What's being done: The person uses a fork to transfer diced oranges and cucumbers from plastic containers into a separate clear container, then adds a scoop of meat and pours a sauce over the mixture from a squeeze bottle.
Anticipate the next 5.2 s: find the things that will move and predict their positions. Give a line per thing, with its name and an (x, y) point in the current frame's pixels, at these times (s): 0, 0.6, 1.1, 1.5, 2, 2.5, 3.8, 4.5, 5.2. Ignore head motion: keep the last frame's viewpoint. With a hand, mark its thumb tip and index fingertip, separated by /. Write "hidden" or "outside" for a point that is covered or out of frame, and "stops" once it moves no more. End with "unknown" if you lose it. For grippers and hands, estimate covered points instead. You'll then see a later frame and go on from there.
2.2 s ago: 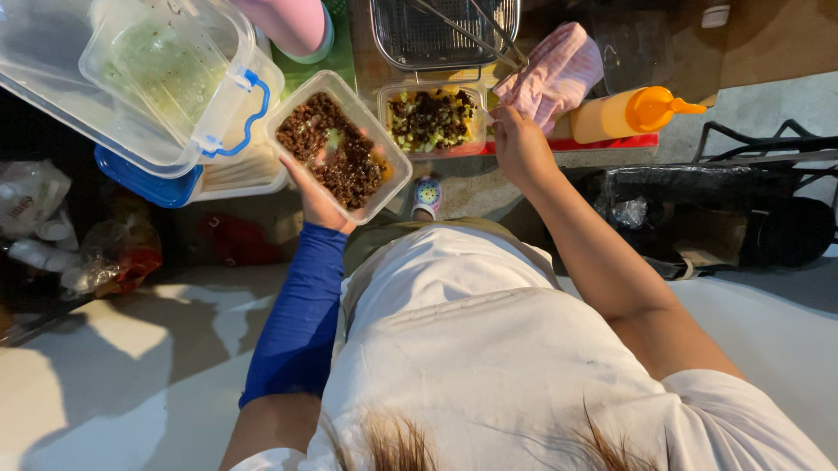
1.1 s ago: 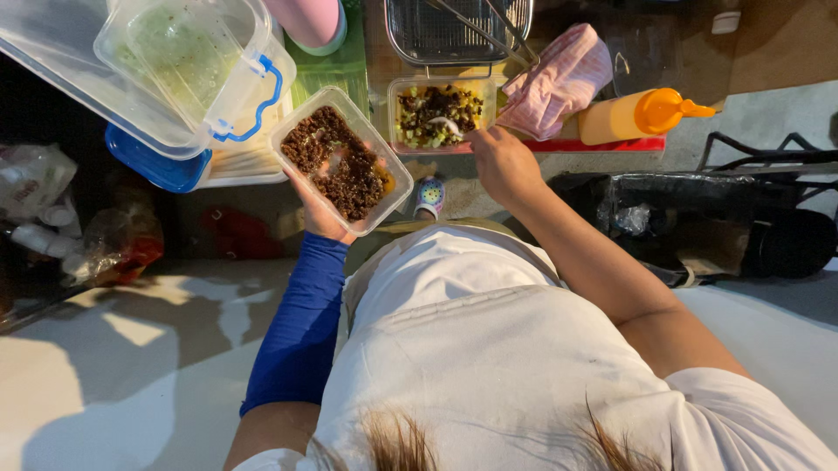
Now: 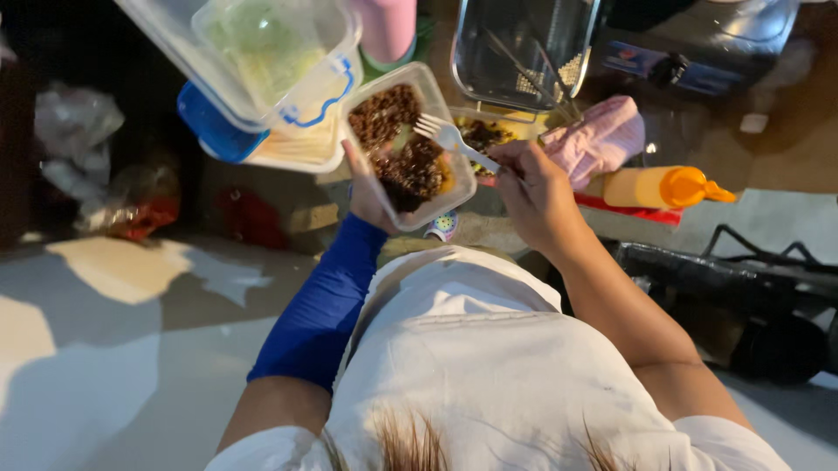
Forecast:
clear container of minced meat: (406, 147) (307, 123) (145, 62) (66, 26) (67, 15) (150, 28) (51, 78) (69, 43) outside
white plastic fork: (458, 144) (338, 105) (222, 74) (129, 42) (72, 30) (227, 53) (301, 3) outside outside
clear plastic lid: (258, 46) (258, 46) (258, 46) (258, 46) (258, 46) (258, 46) (258, 46) outside outside
left hand: (342, 136)/(413, 124) (226, 130)/(284, 87) (27, 61)/(102, 2) outside outside (35, 18)/outside outside outside (99, 15)/outside
right hand: (502, 173)/(494, 153) (411, 135)/(398, 110) (274, 100)/(260, 71) (189, 54)/(185, 37) (168, 87)/(146, 66) (303, 86)/(299, 78) (329, 40)/(342, 27) outside (27, 18)/outside

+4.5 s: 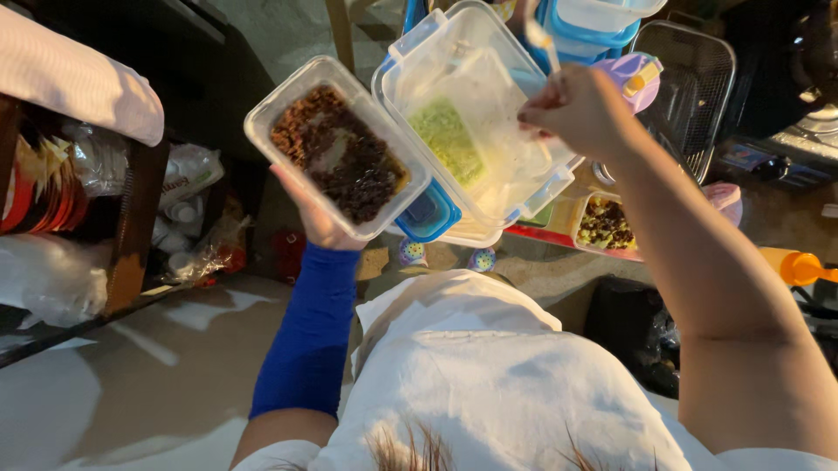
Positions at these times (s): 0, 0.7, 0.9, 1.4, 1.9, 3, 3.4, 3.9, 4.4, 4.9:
clear container of minced meat: (338, 148) (437, 110) (453, 120) (473, 124) (508, 103) (519, 92) (465, 113) (449, 120) stops
white plastic fork: (547, 50) (397, 145) (490, 87) (593, 63) hidden (629, 29) (536, 40) (479, 77) (473, 91) (503, 116)
clear plastic lid: (487, 115) (447, 84) (463, 114) (478, 117) (513, 98) (521, 83) (466, 108) (450, 116) stops
small blue-lidded container: (429, 212) (429, 212) (429, 212) (429, 212) (429, 212) (445, 125) hidden hidden hidden hidden
left hand: (270, 166)/(309, 115) (383, 132)/(424, 99) (383, 146)/(441, 103) (434, 149)/(481, 116) (392, 145)/(387, 125) (427, 89)/(419, 84) (375, 66)/(378, 60) (392, 89)/(403, 56) (389, 92)/(387, 51) (475, 141)/(465, 86)
right hand: (524, 113)/(537, 110) (420, 167)/(450, 140) (473, 140)/(504, 105) (540, 108)/(571, 93) (575, 67)/(555, 43) (566, 86)/(581, 102) (503, 100)/(517, 107) (497, 101)/(505, 100) (491, 136)/(492, 107) (588, 182)/(613, 150)

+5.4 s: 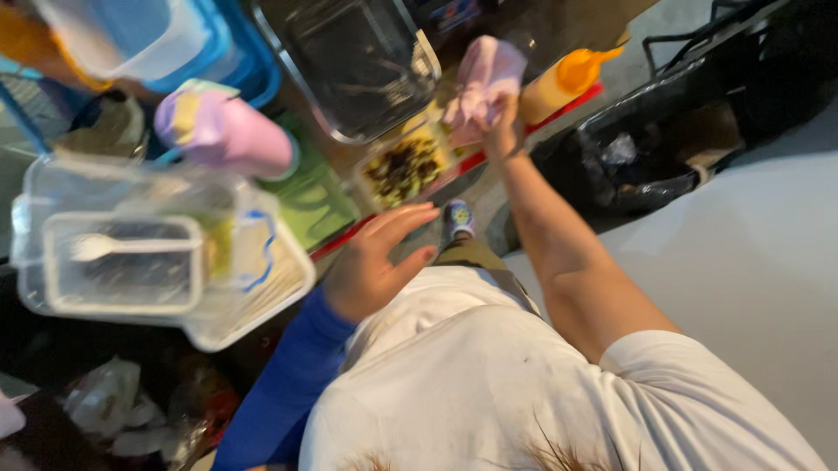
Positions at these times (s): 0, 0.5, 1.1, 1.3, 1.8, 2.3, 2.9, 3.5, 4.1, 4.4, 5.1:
orange sauce squeeze bottle: (560, 85) (546, 90) (519, 126) (504, 134) (478, 145) (497, 139) (478, 103) (481, 112) (485, 114) (474, 88) (468, 93)
left hand: (427, 255)/(430, 215) (567, 95)/(557, 75) (513, 149)/(506, 146) (479, 169)/(471, 162) (399, 175)/(394, 170) (400, 162)/(396, 154) (371, 149)/(367, 142) (378, 170)/(375, 164) (381, 174)/(379, 165) (369, 161)/(365, 151) (368, 170)/(365, 162)
right hand: (514, 94)/(497, 92) (515, 129)/(495, 127) (549, 119)/(501, 109) (531, 126)/(491, 120) (502, 141)/(472, 130) (504, 137)/(493, 124) (472, 116)/(475, 90) (470, 132)/(477, 101) (474, 132)/(482, 102) (462, 110)/(470, 79) (457, 118)/(467, 87)

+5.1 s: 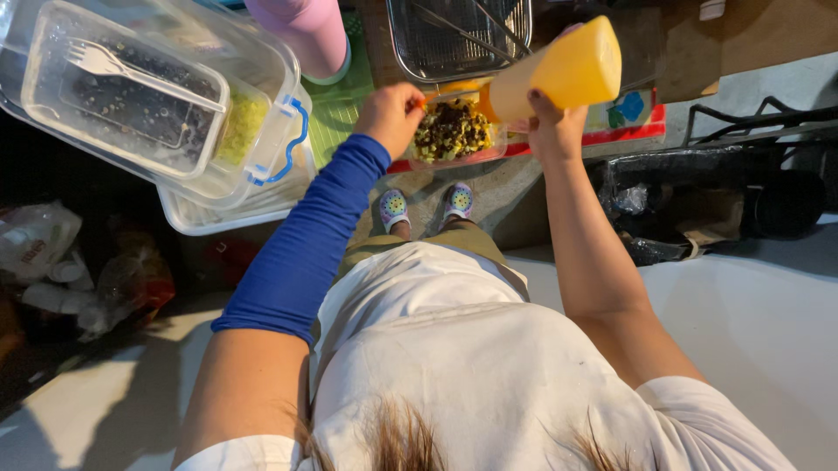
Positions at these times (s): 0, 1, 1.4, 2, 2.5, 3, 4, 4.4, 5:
orange sauce squeeze bottle: (550, 76) (533, 84) (528, 83) (505, 92) (491, 76) (489, 63) (523, 95) (535, 84) (559, 88)
left hand: (421, 110)/(422, 101) (403, 133)/(407, 122) (401, 135)/(401, 126) (389, 152)/(384, 143) (380, 145)/(374, 136) (378, 133)/(372, 124) (404, 141)/(403, 133) (410, 130)/(411, 122) (435, 127)/(435, 118)
right hand: (534, 95)/(557, 68) (512, 106)/(533, 80) (508, 106)/(526, 78) (487, 115)/(504, 85) (473, 100)/(490, 70) (470, 85)/(490, 53) (503, 115)/(521, 86) (512, 102)/(532, 76) (539, 105)/(561, 81)

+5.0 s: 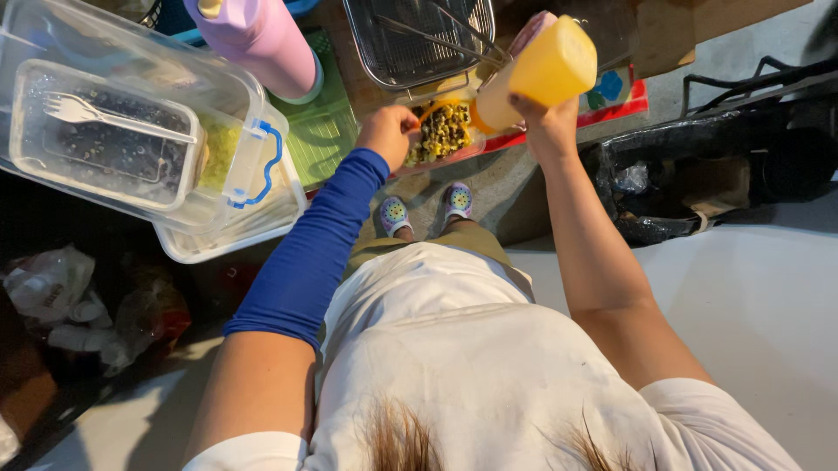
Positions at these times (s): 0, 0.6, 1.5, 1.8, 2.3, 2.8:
orange sauce squeeze bottle: (534, 76) (527, 79) (481, 54) (476, 70) (458, 87) (467, 93)
left hand: (418, 131)/(416, 122) (406, 136)/(408, 127) (370, 123)/(368, 115) (373, 140)/(369, 135) (365, 161)/(360, 154) (370, 168)/(367, 160)
right hand: (516, 96)/(535, 69) (507, 101)/(525, 73) (460, 77)/(476, 46) (457, 99)/(470, 62) (439, 111)/(453, 73) (448, 118)/(461, 78)

